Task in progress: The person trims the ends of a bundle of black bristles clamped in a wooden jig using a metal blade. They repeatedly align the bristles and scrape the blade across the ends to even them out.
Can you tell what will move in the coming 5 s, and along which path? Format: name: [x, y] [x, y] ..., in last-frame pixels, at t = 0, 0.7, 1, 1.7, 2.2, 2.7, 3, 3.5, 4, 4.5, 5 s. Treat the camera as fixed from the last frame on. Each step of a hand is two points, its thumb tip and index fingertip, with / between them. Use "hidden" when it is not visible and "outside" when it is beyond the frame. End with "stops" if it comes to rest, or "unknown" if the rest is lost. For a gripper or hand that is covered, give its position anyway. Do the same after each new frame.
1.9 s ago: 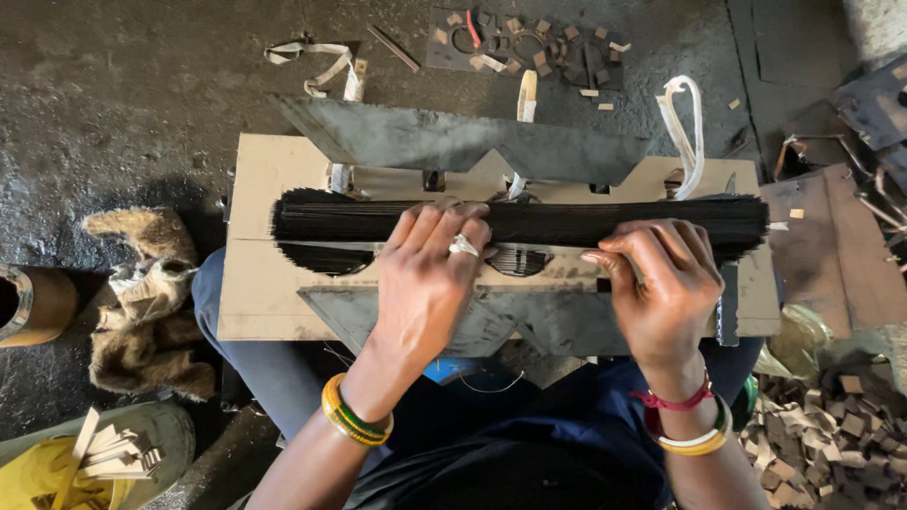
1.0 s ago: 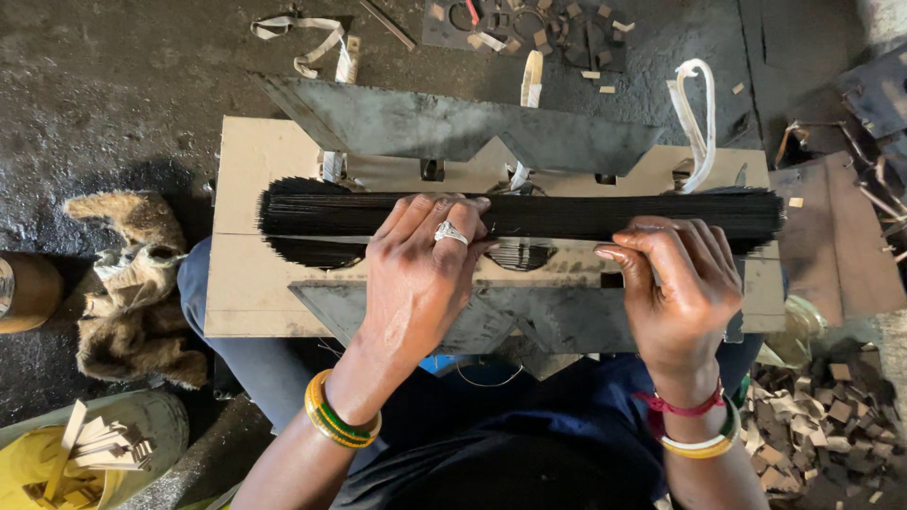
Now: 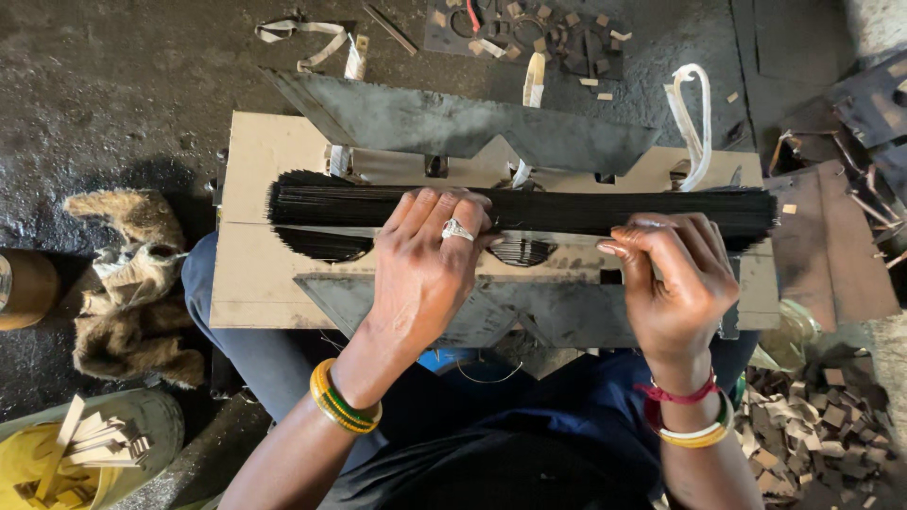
left hand: [484, 231]/[480, 209] [485, 231]/[478, 210] [478, 226]/[476, 207] [417, 249]/[429, 225] [332, 233]/[340, 228] [361, 245]/[368, 234] [365, 257]/[367, 236] [488, 352]/[479, 281] [498, 353]/[488, 280] [488, 344]/[505, 296] [521, 302]/[557, 275]
right hand: [614, 232]/[625, 239] [611, 231]/[620, 233] [608, 235]/[622, 236] [628, 246]/[626, 232] [641, 243]/[635, 246] [650, 243]/[636, 247] [652, 242]/[641, 252] [570, 311]/[581, 276] [535, 344]/[565, 281] [574, 324]/[595, 295] [771, 251]/[760, 251]

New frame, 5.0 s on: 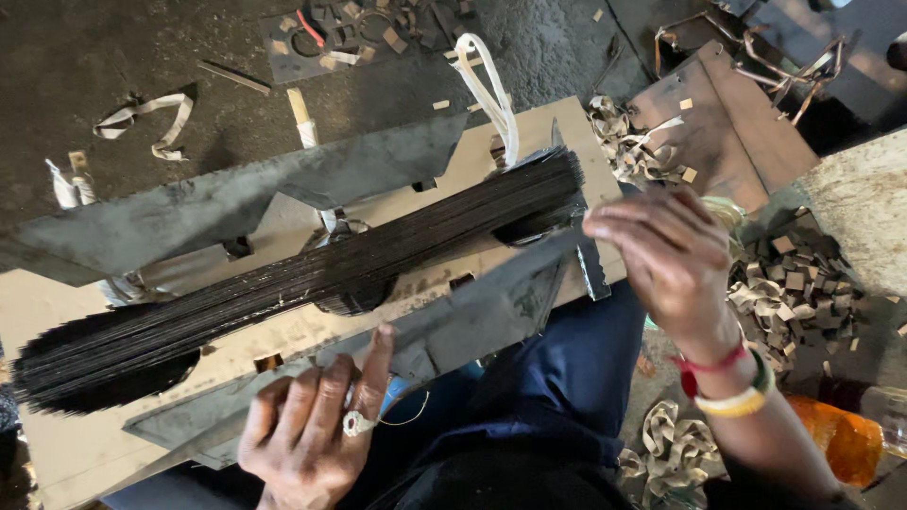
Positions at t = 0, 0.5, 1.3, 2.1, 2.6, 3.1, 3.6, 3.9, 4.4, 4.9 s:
thin grey notched metal sheet: [354, 354] [338, 303] [339, 301] [357, 288] [361, 291] [352, 297] [328, 301] [334, 297] [340, 295] hidden
left hand: [355, 367]/[376, 329] [332, 326]/[354, 270] [347, 295]/[349, 265] [300, 329]/[282, 308] [309, 333]/[288, 315] [293, 347]/[285, 319] [171, 361]/[162, 356] [173, 365]/[167, 352] [175, 375]/[172, 355] [300, 387]/[268, 361]
right hand: [603, 219]/[591, 223] [591, 181]/[585, 185] [597, 190]/[589, 186] [632, 209]/[619, 210] [629, 208]/[618, 207] [612, 206]/[604, 214] [560, 225]/[556, 233] [543, 229]/[545, 242] [533, 228]/[537, 242] [480, 283]/[461, 268]

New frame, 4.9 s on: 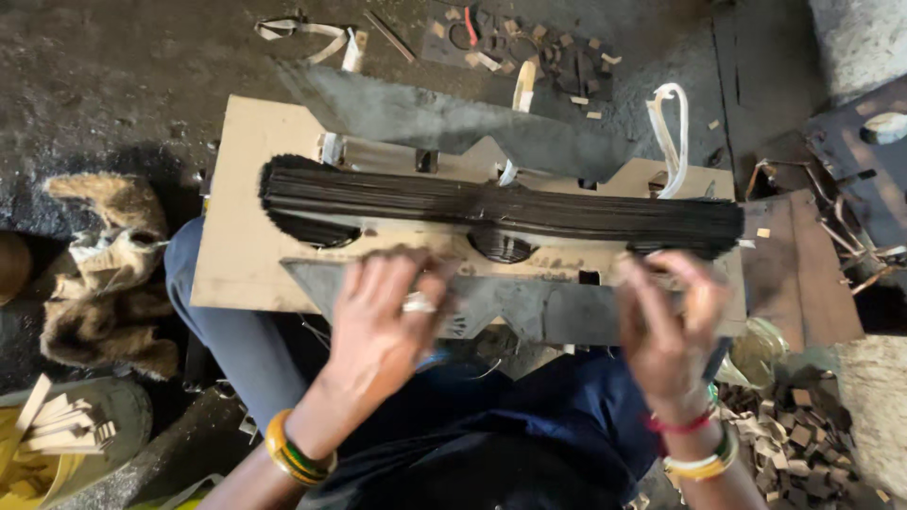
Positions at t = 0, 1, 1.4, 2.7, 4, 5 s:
thin grey notched metal sheet: [496, 299] [499, 306] [483, 312] [502, 242] [494, 242] hidden
left hand: [453, 297]/[448, 262] [484, 343]/[461, 275] [400, 332]/[406, 322] [289, 214]/[286, 213] [310, 231]/[321, 230] [368, 268]/[375, 248]
right hand: [625, 276]/[625, 254] [522, 346]/[549, 289] [550, 342]/[563, 322] [552, 245]/[570, 237] [588, 253]/[584, 251] [578, 277]/[578, 262]

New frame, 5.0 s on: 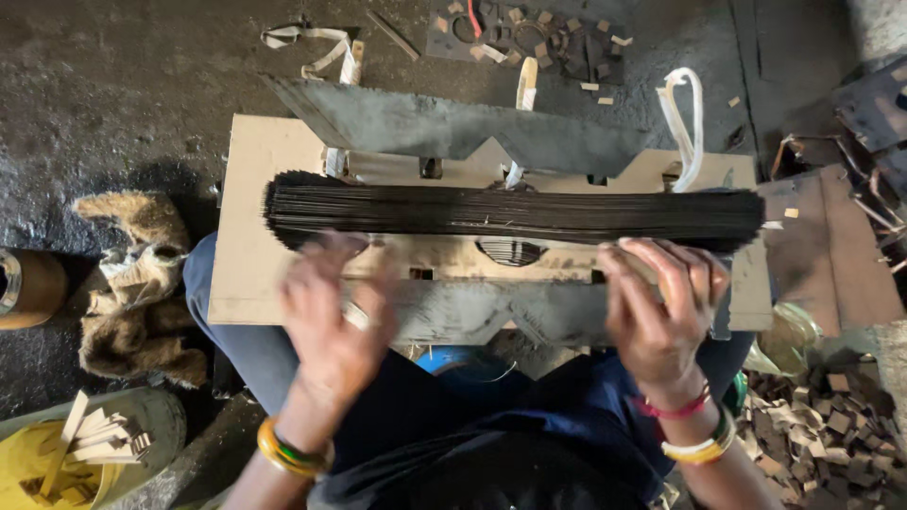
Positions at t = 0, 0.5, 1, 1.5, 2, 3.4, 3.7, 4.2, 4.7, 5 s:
thin grey notched metal sheet: [507, 300] [507, 300] [517, 297] [523, 296] [533, 276] [539, 268] [565, 237] [537, 249] [535, 249] [533, 239]
left hand: [381, 276]/[386, 256] [500, 347]/[487, 277] [503, 344]/[487, 271] [463, 341]/[493, 293] [543, 292]/[555, 256] [519, 266]/[557, 242] [525, 248]/[535, 213] [531, 269]/[538, 225] [550, 256]/[571, 220] [539, 243]/[565, 205]
right hand: [601, 272]/[601, 257] [542, 341]/[563, 276] [540, 338]/[559, 279] [598, 327]/[594, 298] [790, 231]/[777, 231] [795, 218]/[795, 215] [813, 243]/[876, 217] [721, 236]/[742, 230] [719, 237]/[742, 232] [729, 235]/[758, 234]

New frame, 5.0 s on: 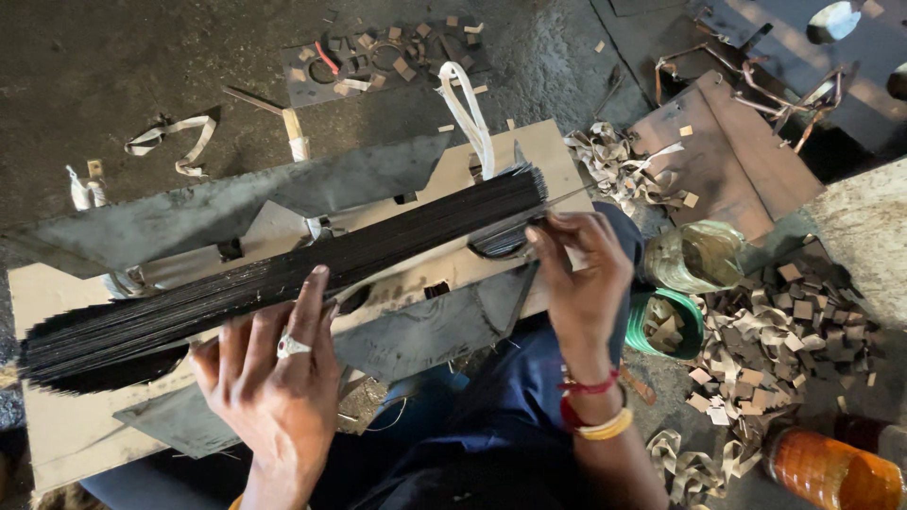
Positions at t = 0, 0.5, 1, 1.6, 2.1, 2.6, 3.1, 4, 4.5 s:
thin grey notched metal sheet: [347, 290] [345, 287] [351, 296] [347, 292] [319, 294] [324, 288] hidden hidden hidden
left hand: [328, 304]/[322, 265] [312, 325]/[297, 290] [295, 334]/[278, 308] [294, 331]/[278, 299] [192, 355]/[170, 330] [182, 339]/[168, 336] [223, 376]/[197, 336] [348, 407]/[296, 344] [303, 426]/[309, 383]
right hand: [536, 226]/[557, 218] [609, 199]/[599, 204] [610, 223]/[604, 218] [595, 230]/[590, 226] [545, 231]/[537, 234] [523, 237]/[523, 243] [509, 250]/[508, 255] [388, 376]/[375, 317] [424, 357]/[423, 337]

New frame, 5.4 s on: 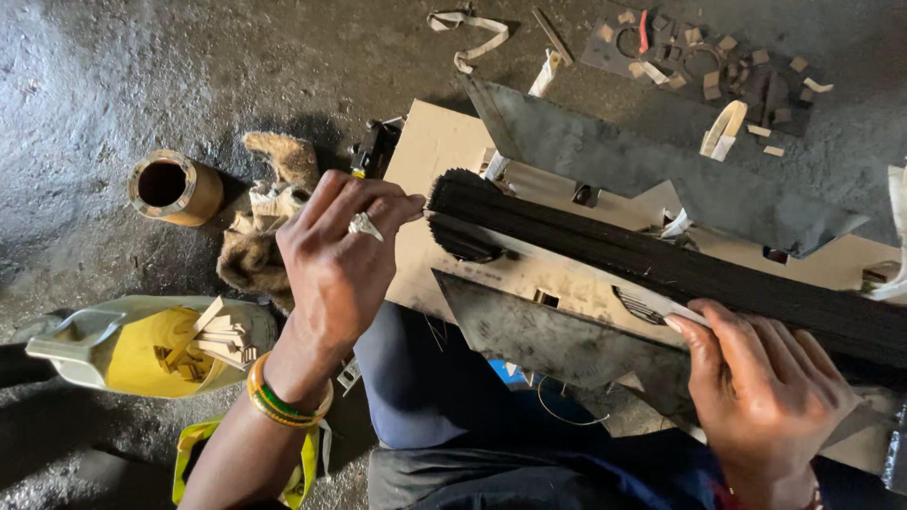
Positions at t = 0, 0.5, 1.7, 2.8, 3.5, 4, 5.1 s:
thin grey notched metal sheet: [645, 295] [655, 289] [660, 301] [667, 297] [678, 291] [672, 299] [664, 299]
left hand: [406, 212]/[411, 203] [401, 213]/[410, 205] [396, 213]/[401, 212] [644, 299]/[669, 277] [634, 312]/[665, 276] [642, 305]/[672, 279] [603, 286]/[635, 264]
right hand: [685, 318]/[706, 318] [702, 311]/[720, 289] [695, 318]/[711, 294] [737, 313]/[744, 329] [744, 308]/[757, 325] [728, 319]/[756, 322] [732, 316]/[745, 314]

